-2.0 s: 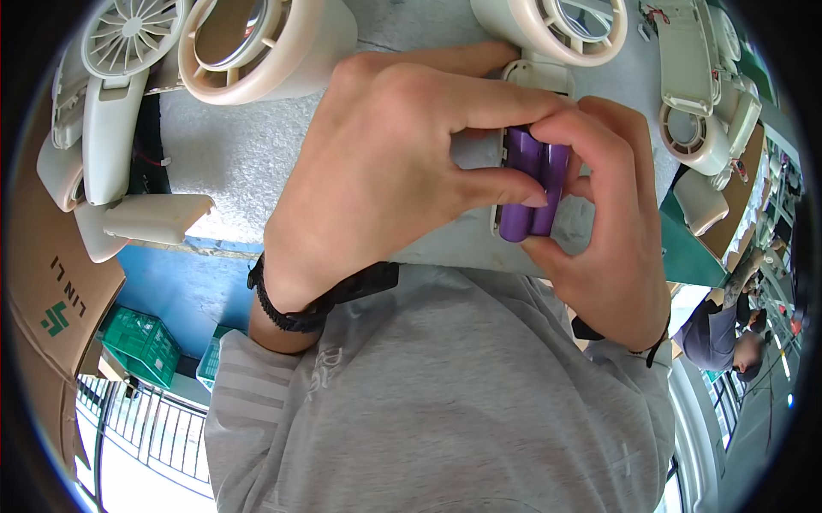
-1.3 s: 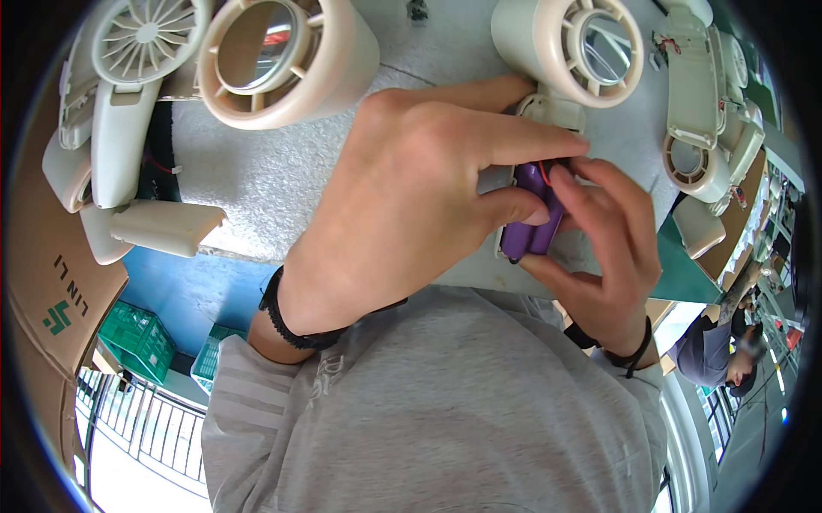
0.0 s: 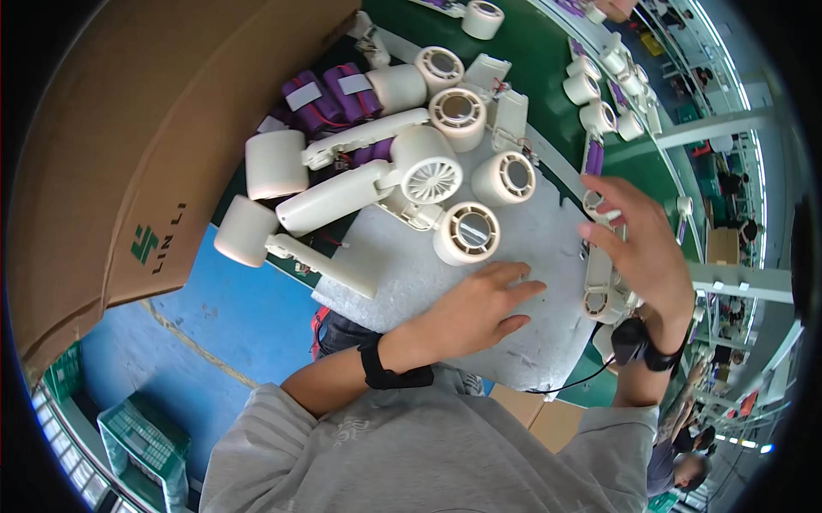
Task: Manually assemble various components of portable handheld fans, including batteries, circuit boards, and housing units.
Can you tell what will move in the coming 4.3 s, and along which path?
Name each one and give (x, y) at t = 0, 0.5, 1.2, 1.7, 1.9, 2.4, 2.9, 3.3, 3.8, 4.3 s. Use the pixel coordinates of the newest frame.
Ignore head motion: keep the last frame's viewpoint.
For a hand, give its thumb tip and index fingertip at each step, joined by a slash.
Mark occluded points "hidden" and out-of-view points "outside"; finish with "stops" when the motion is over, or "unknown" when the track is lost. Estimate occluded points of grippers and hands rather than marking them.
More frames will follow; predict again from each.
white handheld fan with open handle: (321, 151) (321, 151) (321, 151) (315, 147) (357, 95) (549, 273) (544, 282) (542, 283) stops
purple battery pack: (352, 90) (362, 88) outside (376, 118) (471, 77) (565, 321) (578, 318) (598, 316) (545, 344) (533, 344)
left hand: (521, 321)/(540, 288) (528, 318)/(527, 309) (532, 317)/(531, 308) (526, 315)/(527, 307) (527, 317)/(530, 306) (532, 299)/(541, 250) (507, 304)/(527, 296) (505, 306)/(524, 297) (503, 313)/(530, 297) (498, 303)/(522, 299)
right hand: (585, 226)/(583, 177) (364, 89)/(337, 60) outside (382, 111)/(372, 95) (453, 77)/(454, 65) (545, 307)/(548, 304) (577, 343)/(588, 277) (583, 343)/(586, 297) (523, 316)/(539, 310) (519, 321)/(534, 316)

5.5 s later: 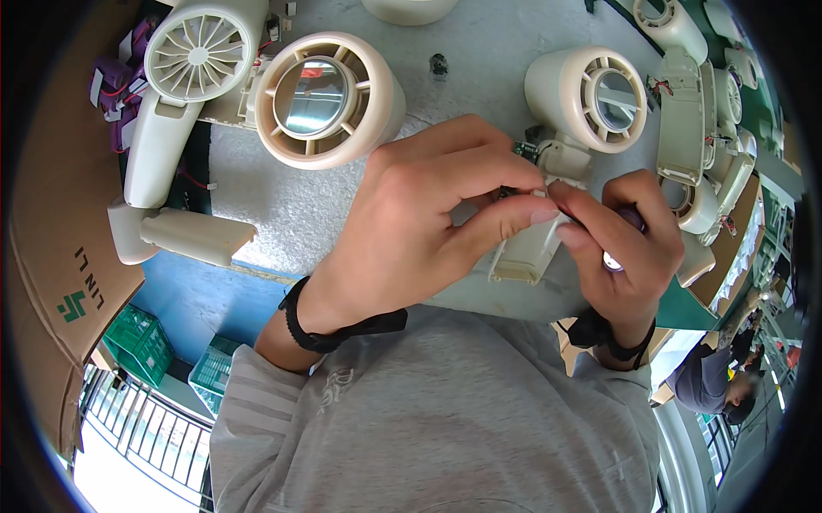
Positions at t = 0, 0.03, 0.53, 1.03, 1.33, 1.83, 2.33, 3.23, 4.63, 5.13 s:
purple battery pack: (623, 237) (623, 237) (619, 235) (619, 229) (621, 226) (608, 240) (602, 231) (616, 221) (616, 246) (614, 248)
left hand: (528, 218)/(527, 192) (529, 217)/(529, 191) (513, 216)/(551, 181) (503, 211)/(539, 169) (509, 212)/(536, 159) (510, 206)/(545, 160) (522, 202)/(570, 162) (529, 202)/(566, 156) (525, 203)/(573, 152) (533, 203)/(578, 151)
right hand: (561, 219)/(566, 184) (558, 219)/(563, 186) (550, 220)/(558, 198) (548, 221)/(556, 194) (550, 218)/(557, 191) (554, 212)/(561, 198) (560, 201)/(589, 157) (562, 189)/(582, 156) (579, 210)/(585, 185) (580, 201)/(585, 176)

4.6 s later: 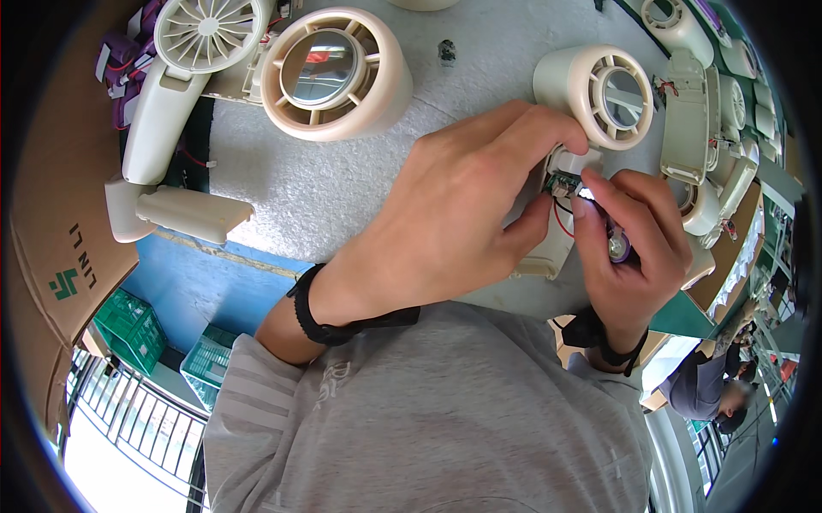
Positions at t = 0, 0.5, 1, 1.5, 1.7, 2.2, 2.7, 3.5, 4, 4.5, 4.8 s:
white handheld fan with open handle: (573, 163) (573, 160) (574, 159) (578, 158) (577, 156) (579, 164) (578, 152) (567, 147) (565, 152) (538, 142) (541, 140)
purple battery pack: (618, 241) (616, 243) (615, 246) (623, 240) (624, 236) (625, 244) (623, 234) (609, 210) (599, 217) (574, 203) (578, 200)
small white adhesive backing paper: hidden hidden hidden hidden hidden hidden hidden hidden (603, 217) (581, 206) (586, 200)
left hand: (528, 194)/(578, 143) (536, 194)/(583, 142) (542, 194)/(585, 138) (543, 193)/(587, 133) (543, 192)/(586, 132) (542, 198)/(586, 139) (550, 190)/(579, 133) (540, 181)/(593, 167) (521, 184)/(578, 168) (498, 182)/(553, 160) (499, 177)/(553, 156)
right hand: (582, 204)/(588, 177) (583, 194)/(589, 168) (583, 200)/(590, 166) (583, 197)/(596, 178) (584, 193)/(599, 174) (587, 200)/(600, 180) (587, 199)/(595, 175) (576, 212)/(588, 189) (611, 215)/(619, 192) (580, 240)/(590, 233) (577, 241)/(586, 235)

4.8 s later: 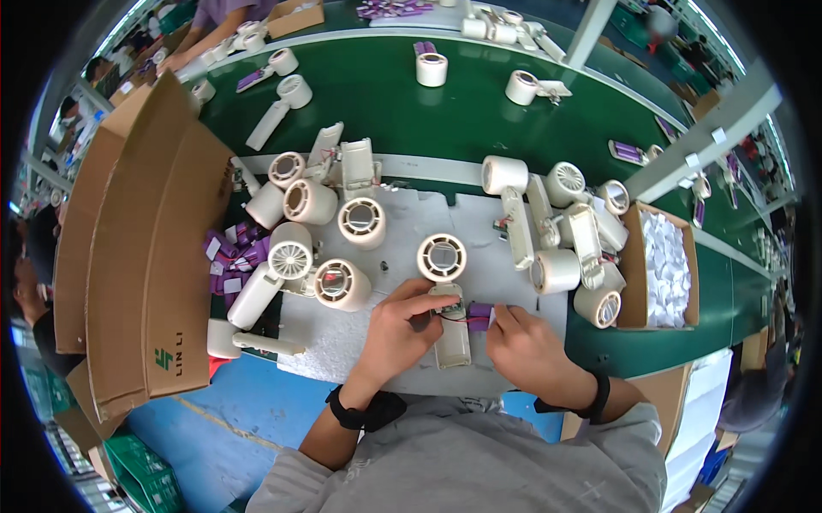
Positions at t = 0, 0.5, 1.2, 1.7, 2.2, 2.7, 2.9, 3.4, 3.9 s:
white handheld fan with open handle: (536, 88) (536, 88) (536, 88) (536, 88) (536, 88) (536, 88) (536, 88) (539, 63) (234, 215)
small white adhesive backing paper: (493, 315) (494, 317) (495, 322) (498, 321) (514, 324) hidden hidden hidden hidden
left hand: (432, 323)/(453, 299) (429, 322)/(449, 298) (434, 327)/(455, 300) (434, 329)/(456, 302) (439, 330)/(458, 304) (441, 333)/(461, 308) (440, 337)/(458, 311) (446, 331)/(465, 307) (449, 323)/(469, 300)
right hand: (500, 343)/(503, 336) (491, 342)/(499, 333) (497, 338)/(503, 328) (495, 337)/(500, 330) (527, 326)/(528, 319) (627, 164)/(627, 155) (599, 88)/(592, 62) (575, 80)/(543, 56) (305, 190)/(245, 212)

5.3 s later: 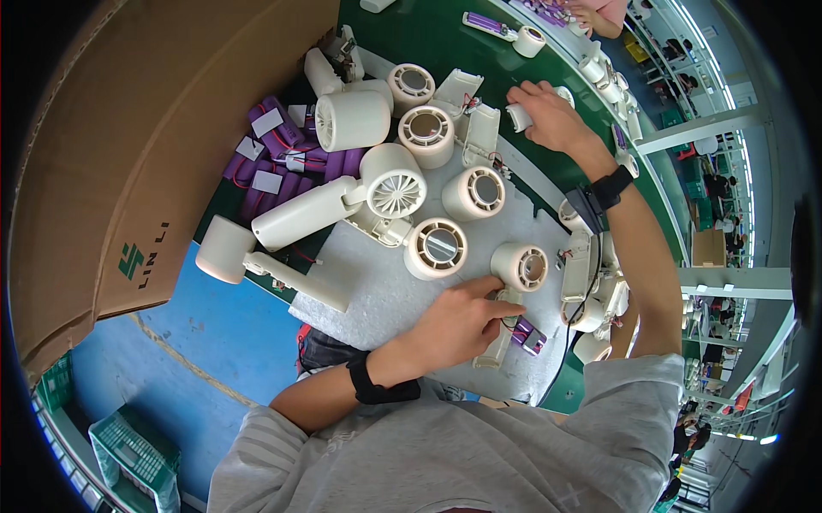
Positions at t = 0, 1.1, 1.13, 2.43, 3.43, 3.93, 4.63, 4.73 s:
purple battery pack: (528, 336) (516, 370) (517, 371) (498, 347) (497, 343) (497, 343) (502, 331) (502, 329)
left hand: (490, 324)/(518, 311) (481, 317)/(513, 304) (481, 318)/(513, 305) (481, 324)/(508, 309) (483, 318)/(508, 309) (482, 322)/(506, 309) (477, 344)/(506, 309) (476, 349)/(506, 310)
right hand: (536, 132)/(507, 102) (514, 384)/(514, 328) (513, 388)/(510, 330) (476, 385)/(496, 342) (481, 381)/(496, 347) (483, 383)/(495, 347) (478, 376)/(506, 355) (478, 375)/(507, 349)

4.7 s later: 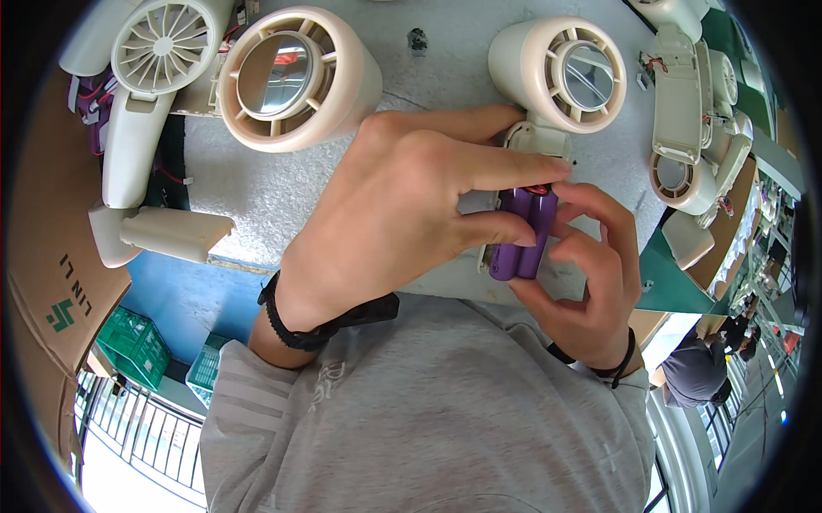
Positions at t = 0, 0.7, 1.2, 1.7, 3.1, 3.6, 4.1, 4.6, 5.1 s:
purple battery pack: (523, 233) (532, 228) (522, 210) (516, 207) hidden hidden hidden hidden hidden
left hand: (498, 235)/(548, 165) (489, 233)/(540, 162) (491, 236)/(544, 169) (502, 227)/(552, 165) (516, 219)/(556, 134) (528, 203)/(540, 169) (539, 199)/(541, 173) (554, 210)/(575, 144) (549, 208)/(560, 135)
right hand: (511, 267)/(552, 243) (512, 262)/(550, 234) (510, 270)/(555, 251) (505, 263)/(551, 187) (644, 238)/(663, 156) outside unknown

